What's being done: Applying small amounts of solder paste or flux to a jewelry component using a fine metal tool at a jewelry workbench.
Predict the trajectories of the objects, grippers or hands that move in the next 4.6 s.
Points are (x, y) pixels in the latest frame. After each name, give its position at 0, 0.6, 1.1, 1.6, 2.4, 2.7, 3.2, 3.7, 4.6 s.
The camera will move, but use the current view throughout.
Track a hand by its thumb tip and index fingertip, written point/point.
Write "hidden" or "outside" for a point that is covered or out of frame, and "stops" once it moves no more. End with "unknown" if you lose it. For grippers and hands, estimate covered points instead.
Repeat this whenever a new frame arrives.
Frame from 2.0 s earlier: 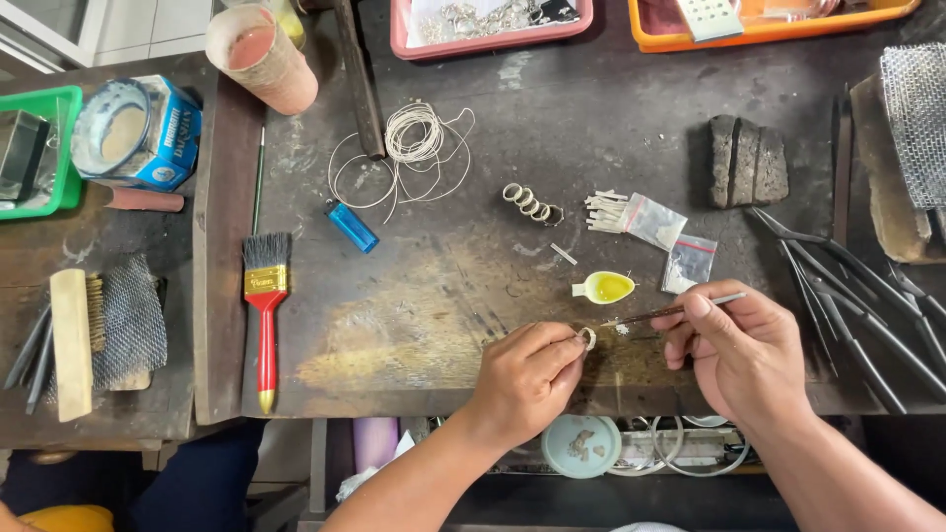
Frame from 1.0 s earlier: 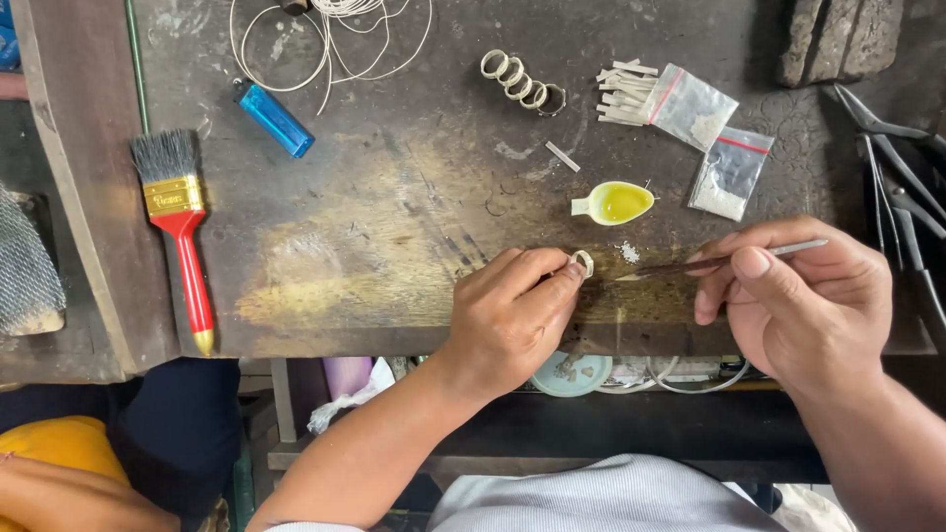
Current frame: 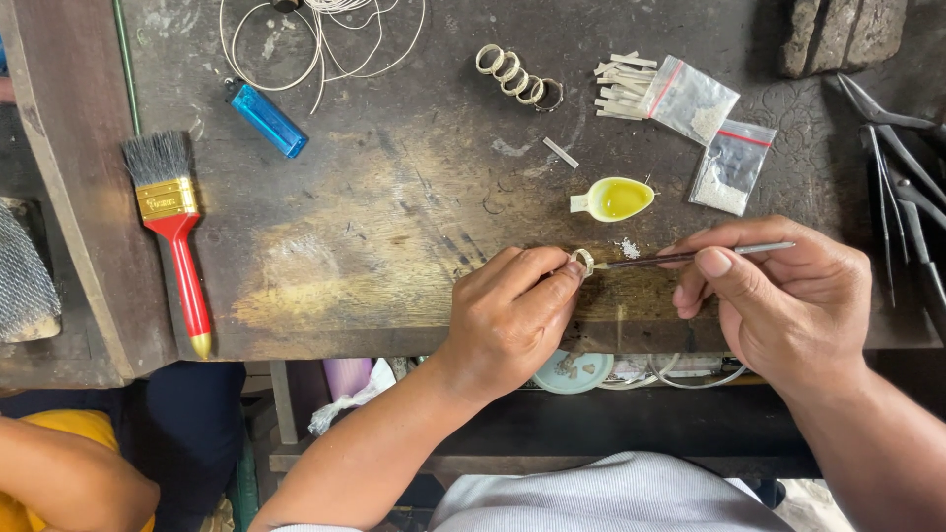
silver ring: (582, 262) (582, 261) (581, 262) (572, 259) (567, 261) (567, 260) stops
fine-tipped applicator brush: (695, 256) (693, 258) (697, 258) (748, 211) (716, 192) (718, 199) (688, 248) (669, 249) (720, 210)
left hand: (574, 265)/(575, 274) (572, 266)/(575, 270) (573, 266)/(575, 271) (566, 269)/(563, 269) (559, 262)/(557, 257) (562, 261)/(555, 268) (555, 256)/(550, 270) stops
right hand: (707, 257)/(696, 244) (705, 259)/(692, 246) (714, 257)/(702, 247) (758, 204)/(750, 203) (731, 175)/(725, 187) (733, 181)/(729, 193) (706, 244)/(694, 243) (683, 248)/(671, 249) (736, 207)/(734, 210)

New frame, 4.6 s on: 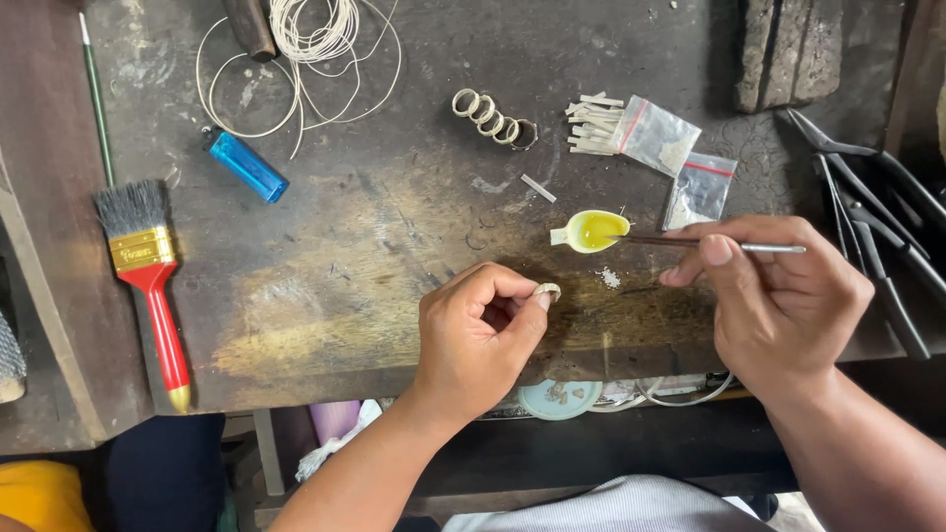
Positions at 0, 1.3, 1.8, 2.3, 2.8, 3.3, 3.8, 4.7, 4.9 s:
silver ring: (548, 293) (555, 301) (552, 295) (552, 295) (551, 294) (551, 293) (551, 293) (561, 311) (562, 311)
fine-tipped applicator brush: (698, 242) (694, 273) (667, 282) (659, 286) (659, 287) (655, 288) (661, 287) (682, 258) (677, 259)
left hand: (542, 294)/(535, 310) (551, 305)/(546, 322) (548, 299)/(540, 318) (548, 299)/(539, 316) (547, 298)/(538, 314) (550, 299)/(540, 316) (548, 296)/(541, 311) (554, 306)/(562, 293) (551, 306)/(557, 301)
right hand: (712, 240)/(710, 241) (711, 270)/(690, 263) (688, 283)/(673, 277) (670, 290)/(662, 282) (676, 286)/(663, 280) (667, 289)/(656, 286) (675, 289)/(661, 282) (688, 241)/(685, 247) (681, 245)/(681, 246)

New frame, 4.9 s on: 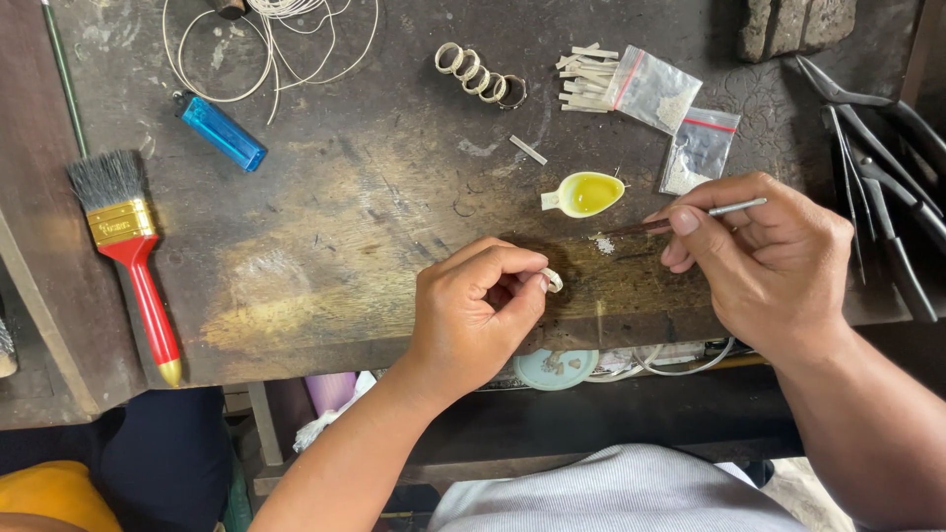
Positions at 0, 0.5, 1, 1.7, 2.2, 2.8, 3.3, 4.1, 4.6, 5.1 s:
fine-tipped applicator brush: (671, 222) (678, 236) (651, 248) (652, 248) (652, 249) (655, 247) (655, 250) (677, 234) (667, 224) (674, 230)
right hand: (676, 207)/(676, 209) (690, 222)/(686, 228) (661, 240)/(654, 239) (664, 244)/(660, 240) (662, 242)/(659, 239) (671, 239)/(661, 242) (666, 240)/(661, 242) (686, 225)/(683, 226) (670, 214)/(669, 212) (680, 211)/(679, 217)

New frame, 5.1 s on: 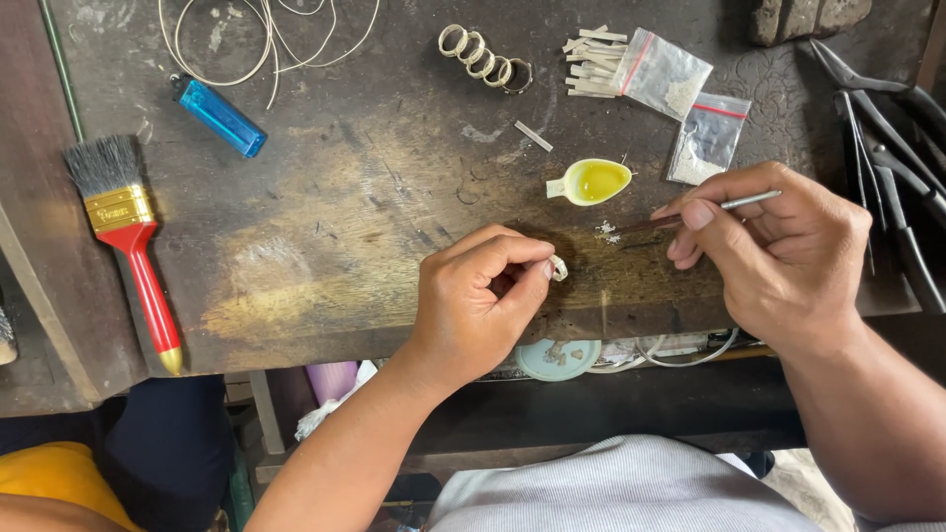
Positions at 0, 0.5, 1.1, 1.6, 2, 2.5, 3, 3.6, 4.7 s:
fine-tipped applicator brush: (681, 217) (666, 238) (661, 237) (663, 238) (662, 246) (662, 242) (663, 244) (661, 243) (687, 224)
right hand: (688, 198)/(686, 204) (679, 225)/(674, 230) (676, 228)/(666, 233) (676, 231)/(669, 230) (672, 241)/(668, 235) (669, 236)/(672, 232) (670, 239)/(672, 235) (667, 239)/(670, 234) (693, 212)/(694, 212)

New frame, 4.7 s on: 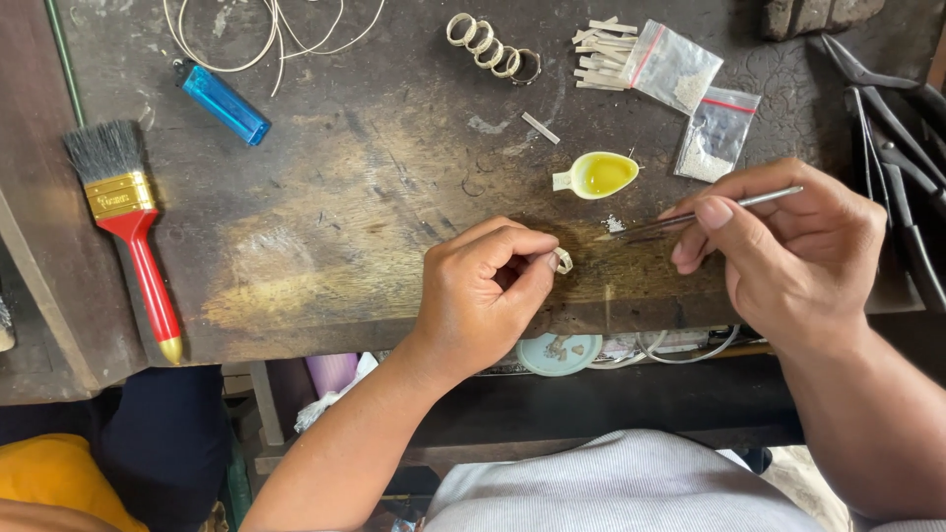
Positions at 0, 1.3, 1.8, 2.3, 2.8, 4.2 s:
silver ring: (563, 260) (561, 260) (564, 259) (565, 260) (564, 275) (586, 251)
fine-tipped applicator brush: (695, 216) (672, 229) (668, 231) (673, 232) (695, 224) (768, 264)
left hand: (553, 252)/(557, 252) (552, 251)/(558, 254) (555, 252)/(559, 251) (556, 251)/(561, 253) (559, 268)/(564, 260) (591, 271)/(584, 246)
right hand: (701, 204)/(703, 204) (689, 221)/(682, 220) (677, 225)/(674, 222) (686, 226)/(683, 223) (710, 212)/(710, 220) (754, 262)/(701, 311)

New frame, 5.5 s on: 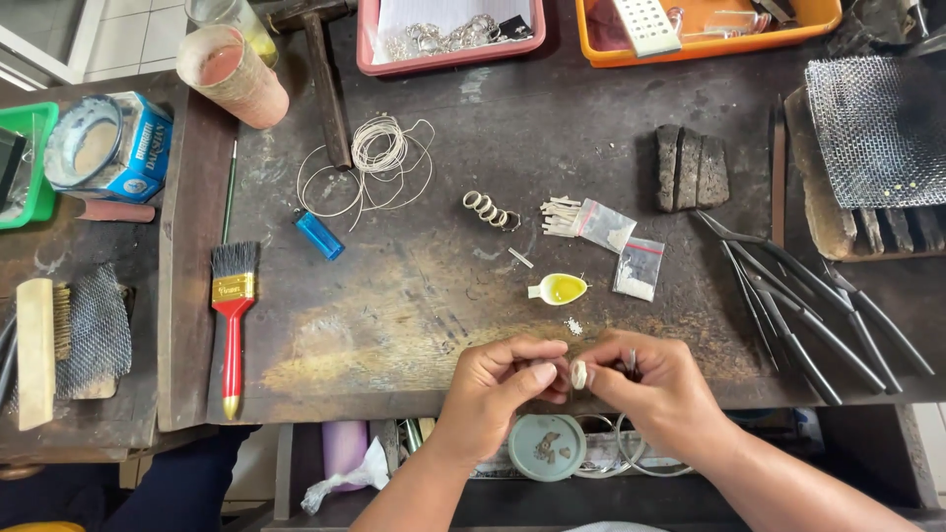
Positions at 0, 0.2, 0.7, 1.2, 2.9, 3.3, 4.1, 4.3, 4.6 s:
silver ring: (578, 374) (575, 384) (589, 378) (592, 383) (590, 386) (579, 390) (552, 397) (548, 398) (533, 387)
fine-tipped applicator brush: (631, 361) (625, 369) (634, 364) (639, 366) (645, 371) (629, 378) (595, 391) (595, 396) (610, 377)
left hand: (551, 371)/(565, 352) (545, 366)/(553, 364) (496, 304)/(507, 317) (390, 107)/(400, 113) unknown
right hand: (575, 368)/(567, 378) (576, 375)/(568, 383) (600, 369)/(588, 371) (605, 375)/(593, 384) (588, 381)/(587, 395) (592, 379)/(573, 382) (569, 386)/(553, 389) (565, 387)/(550, 384) (575, 376)/(565, 367)

